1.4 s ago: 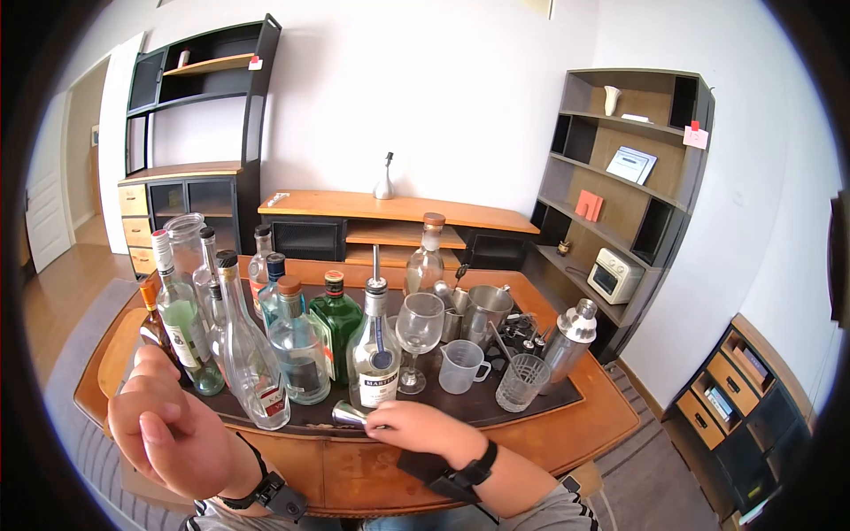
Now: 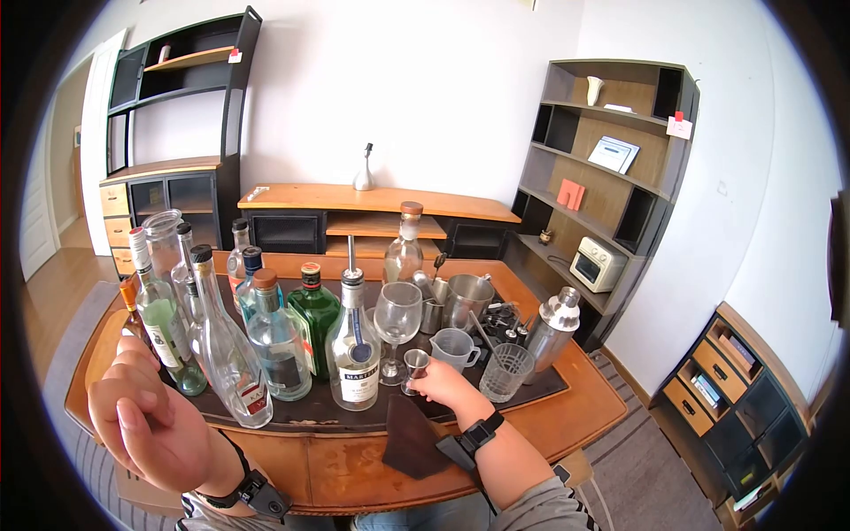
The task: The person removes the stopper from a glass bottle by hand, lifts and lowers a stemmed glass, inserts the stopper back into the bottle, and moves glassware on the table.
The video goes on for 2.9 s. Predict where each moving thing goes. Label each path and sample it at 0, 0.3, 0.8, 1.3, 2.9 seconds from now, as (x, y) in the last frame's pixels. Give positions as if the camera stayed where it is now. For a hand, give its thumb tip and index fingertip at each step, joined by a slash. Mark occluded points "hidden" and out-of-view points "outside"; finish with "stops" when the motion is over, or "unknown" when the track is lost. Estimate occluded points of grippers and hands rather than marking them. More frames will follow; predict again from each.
translucent plastic measuring cup: (452, 352) (452, 352) (443, 351) (426, 346) (425, 344)
cut-glass tumbler with metal stirrer: (505, 373) (505, 373) (505, 373) (505, 373) (467, 374)
right hand: (406, 383)/(408, 375) (435, 366)/(441, 369) (443, 362)/(451, 352) (443, 351)/(442, 334) (459, 379)/(456, 351)

